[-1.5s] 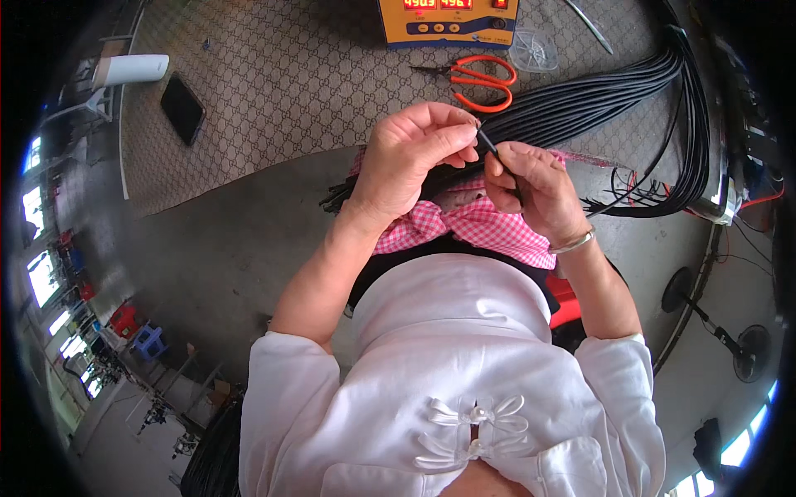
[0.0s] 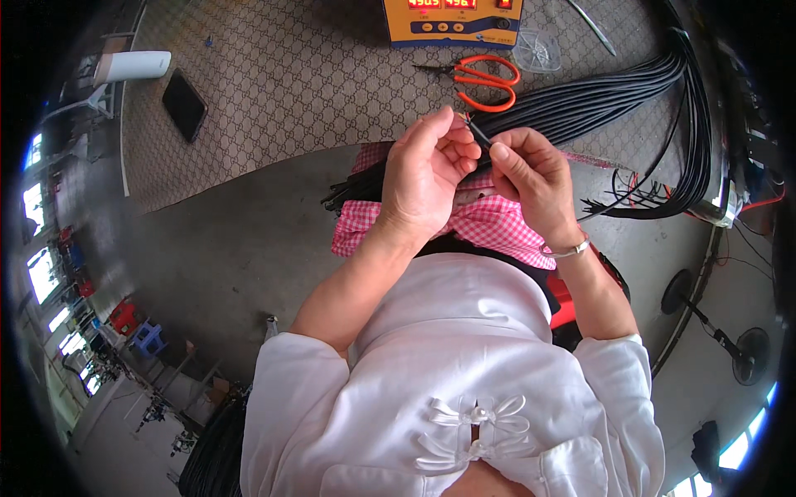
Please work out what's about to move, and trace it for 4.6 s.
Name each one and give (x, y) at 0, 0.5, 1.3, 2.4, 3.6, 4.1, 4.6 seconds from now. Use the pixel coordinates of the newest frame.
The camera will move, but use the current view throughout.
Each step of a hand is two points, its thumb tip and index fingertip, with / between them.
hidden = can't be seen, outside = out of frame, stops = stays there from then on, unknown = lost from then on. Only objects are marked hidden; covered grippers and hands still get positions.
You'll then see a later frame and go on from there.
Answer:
black cable: (485, 142) (490, 141) (491, 140) (490, 138) (481, 141) (483, 142) (532, 104)
left hand: (442, 112)/(457, 121) (447, 110)/(463, 123) (450, 113)/(468, 120) (448, 115)/(469, 119) (439, 111)/(459, 120) (455, 110)/(464, 109) (433, 108)/(443, 107)
right hand: (501, 145)/(494, 148) (504, 142)/(496, 146) (509, 139)/(498, 146) (498, 146)/(498, 144) (491, 152)/(494, 143) (492, 153)/(495, 147) (537, 115)/(539, 104)

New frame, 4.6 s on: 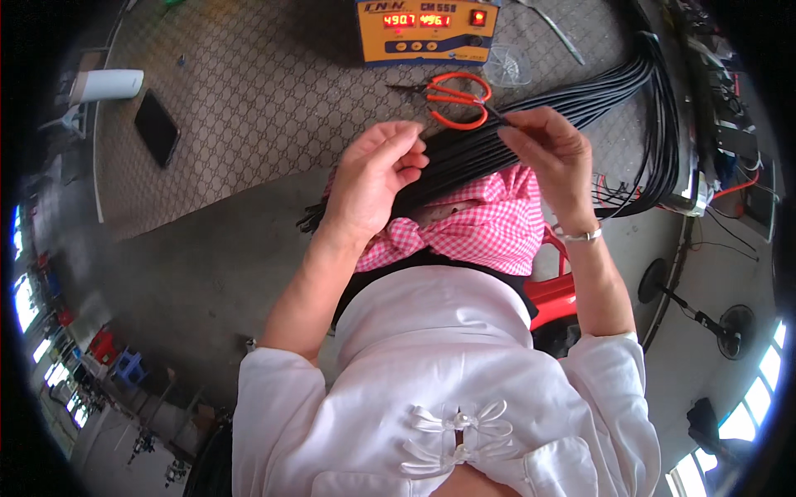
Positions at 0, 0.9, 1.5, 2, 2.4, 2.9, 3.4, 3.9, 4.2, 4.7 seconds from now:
black cable: (502, 119) (534, 74) (546, 51) outside outside outside outside outside outside outside
left hand: (406, 129)/(416, 127) (405, 150)/(409, 146) (405, 151)/(409, 148) (408, 153)/(412, 152) stops
right hand: (508, 129)/(510, 119) (553, 76)/(549, 76) (564, 50)/(563, 48) outside outside outside outside outside outside outside

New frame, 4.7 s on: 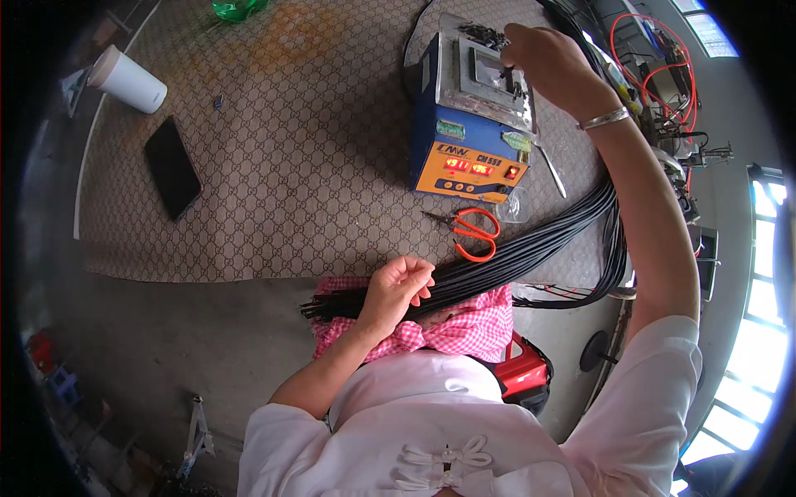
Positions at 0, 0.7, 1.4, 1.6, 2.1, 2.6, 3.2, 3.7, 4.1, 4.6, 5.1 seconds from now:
black cable: (507, 71) (522, 77) (517, 77) (524, 78) (521, 80) (527, 82) (549, 106) (544, 91) (522, 70) (514, 75) (515, 75)
right hand: (519, 58)/(515, 60) (530, 71)/(531, 71) (526, 71)/(527, 71) (542, 72)/(536, 71) (535, 71)/(528, 72) (537, 86)/(530, 87) (561, 113)/(552, 103) (553, 97)/(550, 85) (541, 66)/(534, 64) (526, 69)/(518, 64) (527, 69)/(523, 68)

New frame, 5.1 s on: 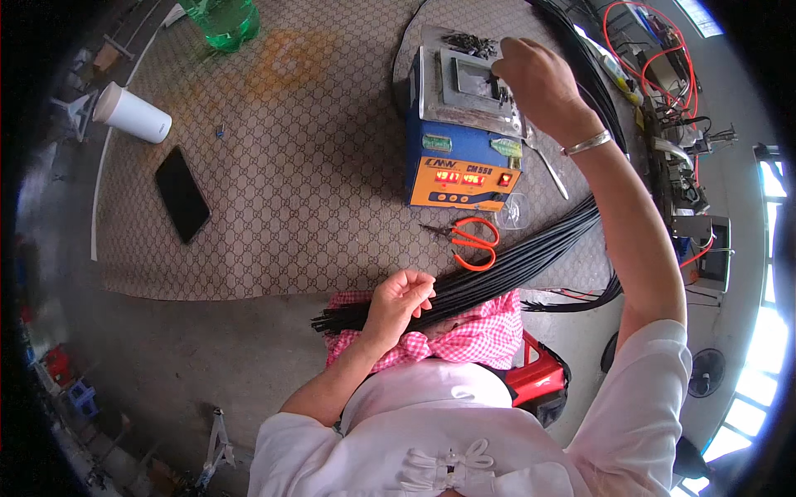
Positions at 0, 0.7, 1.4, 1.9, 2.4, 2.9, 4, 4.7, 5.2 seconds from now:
orange-handled scissors: (465, 239) (465, 239) (465, 239) (465, 239) (465, 239) (455, 225) (499, 298) stops
black cable: (500, 81) (542, 152) (539, 224) (534, 250) (511, 271) (473, 297) (452, 311) (454, 315) (450, 309)
left hand: (430, 285)/(433, 284) (441, 279)/(442, 274) (521, 237)/(523, 224) (531, 240)/(533, 232) (512, 250)/(518, 244) (469, 261)/(474, 255) (450, 282)/(454, 265) (455, 278)/(458, 267) (448, 273)/(452, 260)
right hand: (511, 73)/(507, 72) (553, 164)/(544, 153) (548, 232)/(539, 227) (541, 254)/(527, 253) (519, 264)/(504, 268) (476, 247)/(472, 237) (493, 304)/(472, 299) (485, 305)/(469, 299) (487, 308)/(471, 302)

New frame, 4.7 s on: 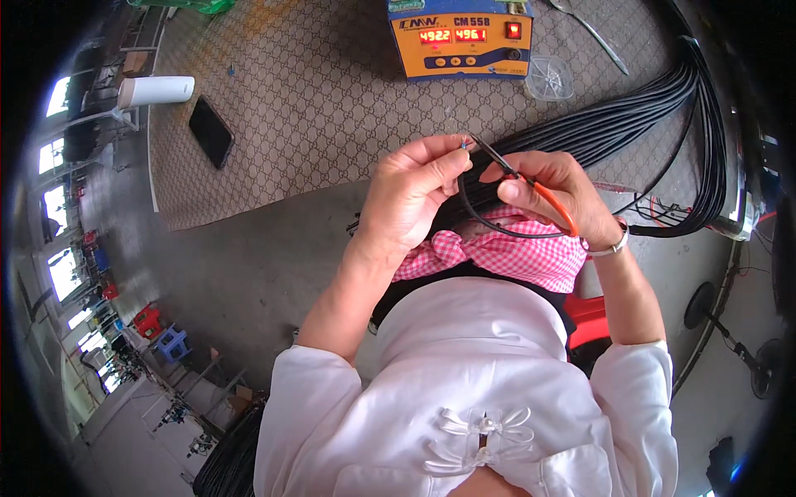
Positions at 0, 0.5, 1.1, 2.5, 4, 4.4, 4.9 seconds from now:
orange-handled scissors: (530, 184) (529, 185) (529, 181) (526, 179) (491, 119) stops
black cable: hidden hidden hidden hidden hidden (628, 131) (598, 171)
left hand: (461, 152)/(469, 140) (453, 147)/(461, 132) (453, 150)/(463, 137) (448, 148)/(459, 140) (529, 203)/(534, 189) (539, 184)/(543, 163) (539, 201)/(552, 166)
right hand: (503, 187)/(493, 183) (502, 190)/(493, 187) (499, 184)/(492, 184) (494, 188)/(506, 170) (647, 140)/(650, 133) (640, 127)/(641, 125) (611, 174)/(614, 163)

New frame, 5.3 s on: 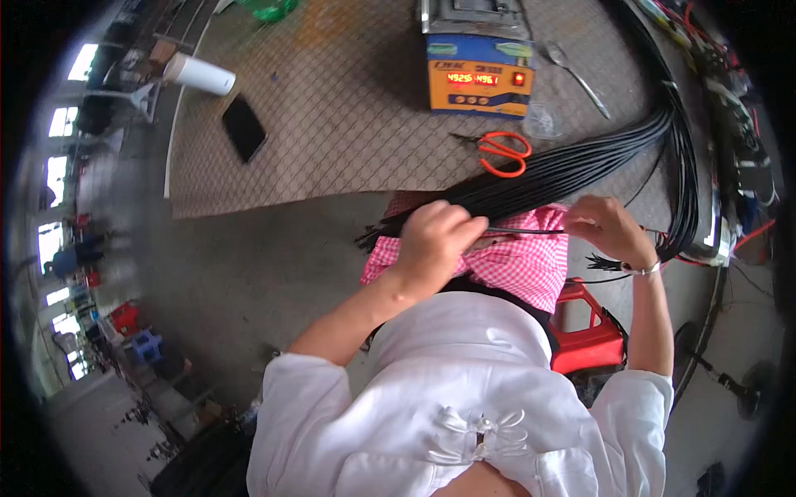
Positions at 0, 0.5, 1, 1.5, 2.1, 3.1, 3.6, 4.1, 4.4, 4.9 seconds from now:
black cable: (529, 231) (515, 220) (488, 191) (485, 213) (490, 199) (485, 205) (488, 196) (493, 189) (492, 194) (493, 183)
left hand: (473, 237)/(482, 224) (512, 254)/(522, 242) (456, 185)/(476, 185) (463, 196)/(472, 201) (475, 191)/(485, 186) (464, 189)/(472, 194) (465, 173)/(478, 179) (467, 174)/(479, 179) (476, 187)/(481, 181) (479, 176)/(482, 173)
right hand: (570, 223)/(568, 218) (480, 186)/(470, 187) (499, 192)/(493, 195) (494, 214)/(490, 217) (503, 200)/(496, 207) (493, 211)/(494, 211) (499, 202)/(494, 207) (501, 197)/(497, 202) (502, 199)/(496, 203) (501, 193)/(497, 193)

